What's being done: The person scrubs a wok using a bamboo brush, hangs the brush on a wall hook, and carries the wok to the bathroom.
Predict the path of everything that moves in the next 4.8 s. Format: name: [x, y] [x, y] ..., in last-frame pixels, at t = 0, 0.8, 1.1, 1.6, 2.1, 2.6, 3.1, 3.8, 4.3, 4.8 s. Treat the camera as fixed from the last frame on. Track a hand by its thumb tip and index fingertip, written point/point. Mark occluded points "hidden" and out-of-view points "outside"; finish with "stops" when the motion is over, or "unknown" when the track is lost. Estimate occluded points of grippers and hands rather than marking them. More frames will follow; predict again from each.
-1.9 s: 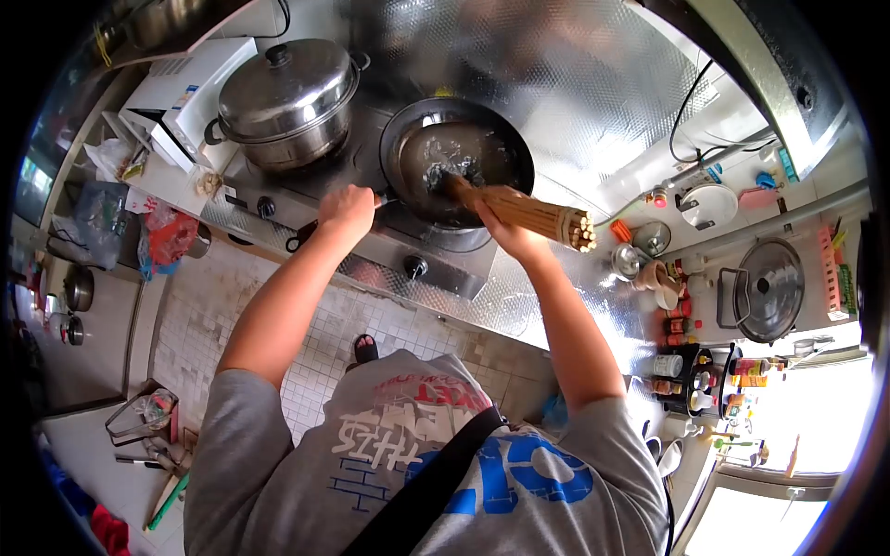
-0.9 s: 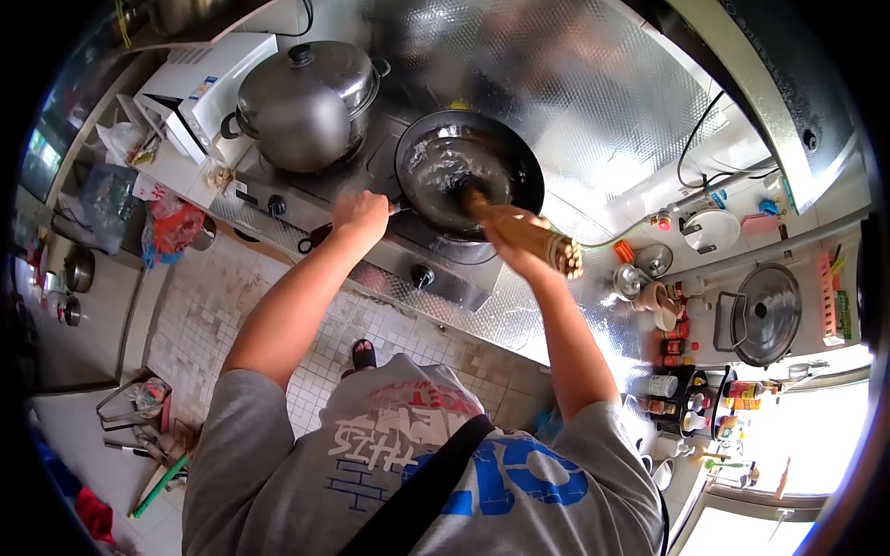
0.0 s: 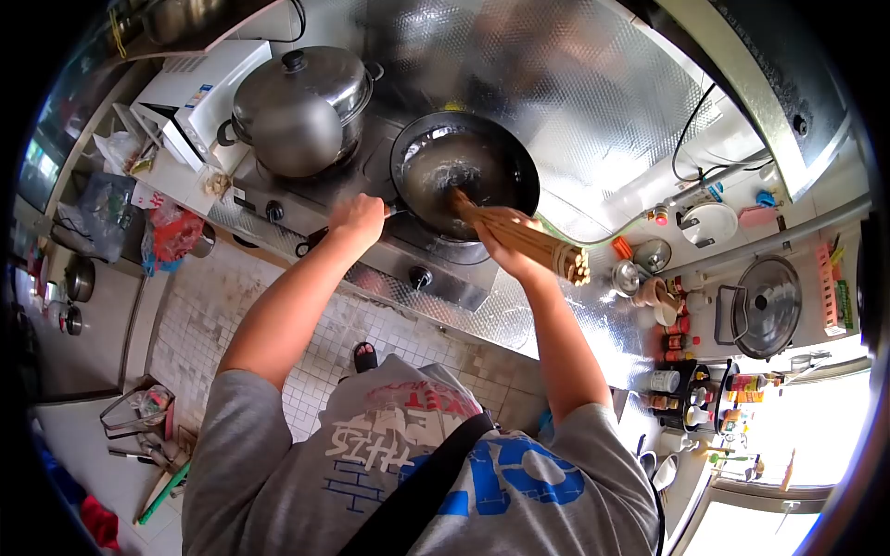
bamboo wok brush: [520, 238] [522, 234] [511, 237] [533, 214] [497, 200] [555, 221] [475, 191] [492, 121] [583, 140] [516, 101]
right hand: [481, 220]/[484, 209] [484, 222]/[490, 208] [479, 222]/[481, 210] [509, 207]/[512, 201] [457, 193]/[464, 178] [513, 228]/[517, 219] [448, 178]/[455, 162] [447, 148]/[454, 149] [550, 163]/[559, 164] [485, 99]/[488, 100]

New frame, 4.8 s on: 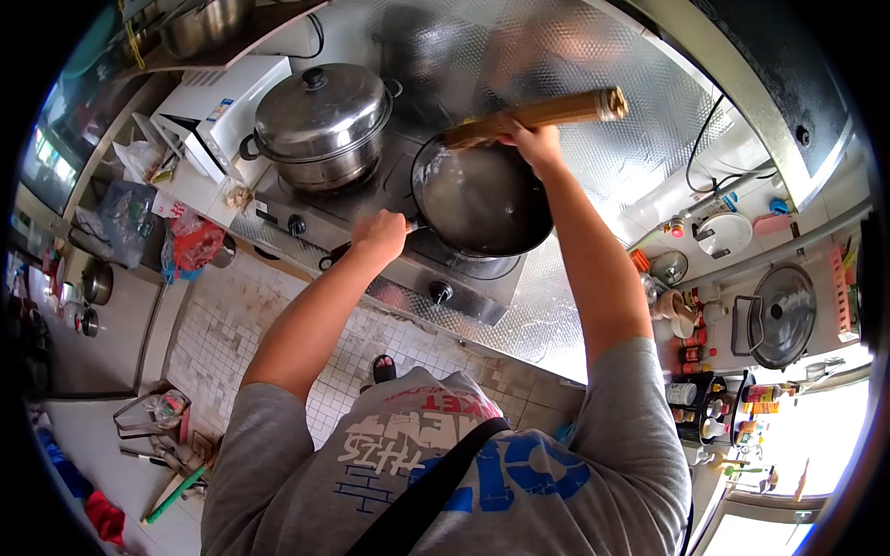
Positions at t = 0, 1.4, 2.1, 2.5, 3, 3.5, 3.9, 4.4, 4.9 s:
bamboo wok brush: [533, 118] [607, 174] [581, 335] [573, 341] [352, 370] [125, 512] hidden hidden hidden
left hand: [404, 231]/[393, 234] [402, 231]/[393, 234] [394, 236]/[389, 234] [404, 241]/[398, 216] [303, 369]/[262, 338] [143, 531]/[140, 537] unknown
right hand: [502, 117]/[506, 117] [569, 177]/[573, 174] [557, 316]/[569, 296] [547, 311]/[565, 290] [284, 354]/[279, 331] [153, 532]/[140, 523] unknown

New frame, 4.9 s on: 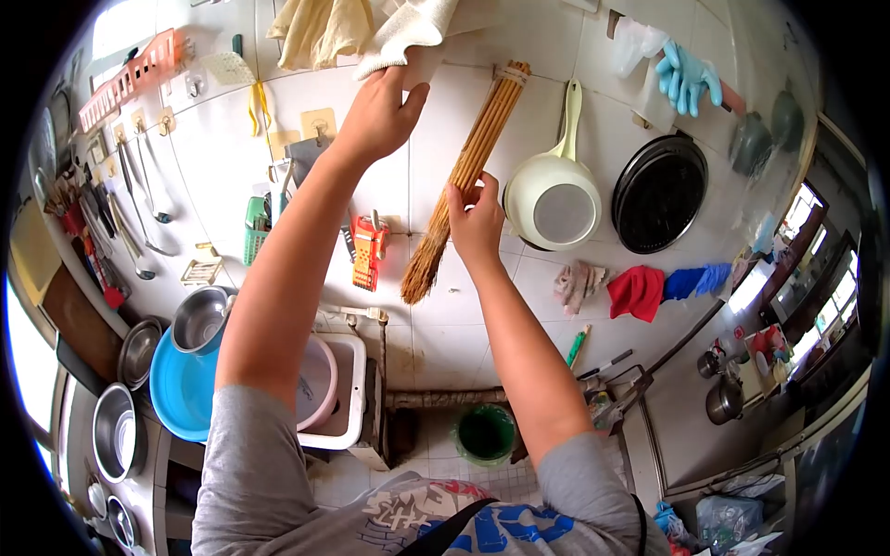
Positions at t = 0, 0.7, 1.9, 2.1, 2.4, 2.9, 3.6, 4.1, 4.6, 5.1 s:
bamboo wok brush: [466, 178] [473, 169] [489, 222] [489, 222] hidden hidden hidden hidden hidden hidden
white dishcloth: [410, 32] [423, 48] hidden hidden hidden hidden hidden hidden hidden hidden
left hand: [424, 90]/[408, 78] [437, 102]/[427, 80] [575, 486]/[588, 489] outside unknown
right hand: [451, 187]/[474, 175] [456, 181]/[481, 171] [579, 501]/[590, 500] outside unknown

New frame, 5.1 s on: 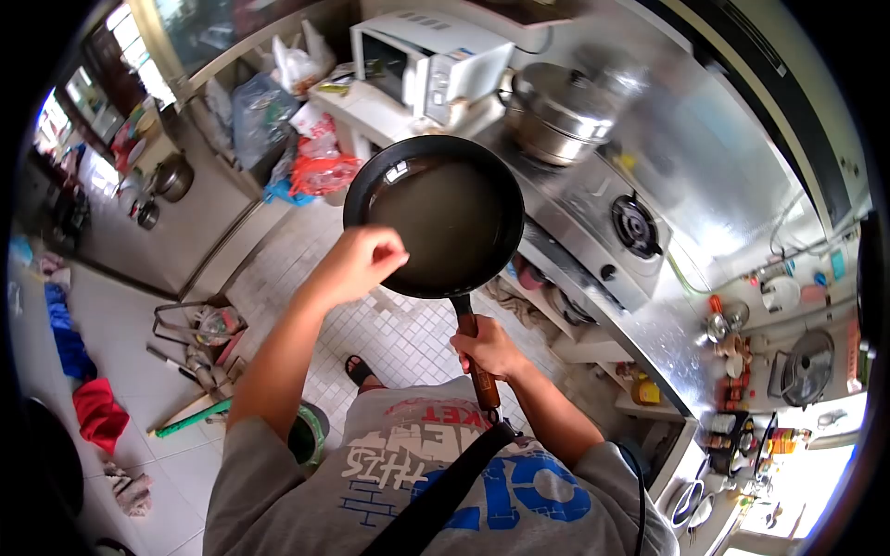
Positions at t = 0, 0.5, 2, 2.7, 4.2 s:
black wok with wooden handle: [434, 217] [216, 211] [95, 187] [69, 198] hidden
left hand: [405, 260]/[395, 259] [255, 163]/[266, 160] [99, 171]/[103, 161] [72, 179]/[75, 175] unknown
right hand: [451, 341]/[459, 342] [240, 288]/[247, 288] [107, 184]/[110, 183] [80, 179]/[82, 178] unknown

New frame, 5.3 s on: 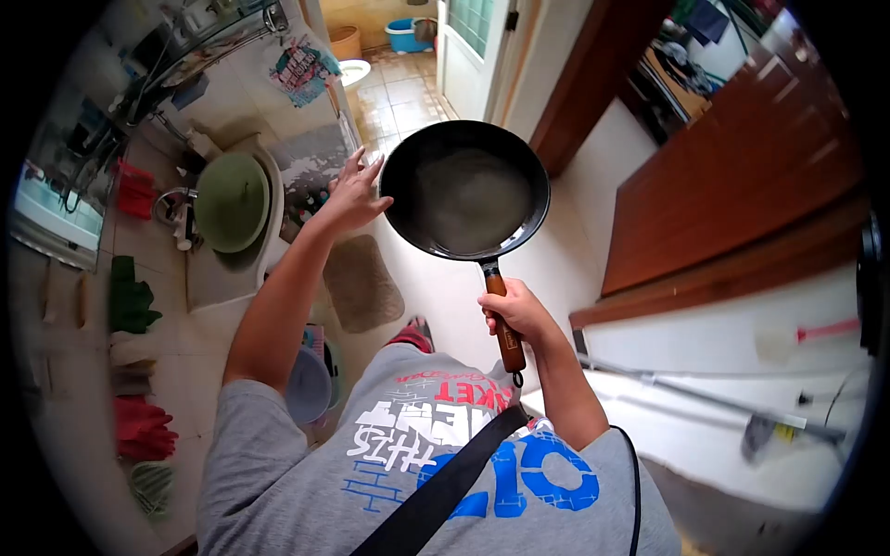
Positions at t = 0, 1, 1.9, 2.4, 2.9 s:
black wok with wooden handle: [464, 190] [421, 34] [379, 39] [373, 47] [370, 49]
left hand: [387, 198]/[383, 169] [386, 65]/[379, 62] [360, 50]/[353, 49] [350, 57]/[341, 59] [350, 55]/[341, 57]
right hand: [479, 299]/[487, 303] [436, 65]/[440, 66] [393, 57]/[396, 57] stops

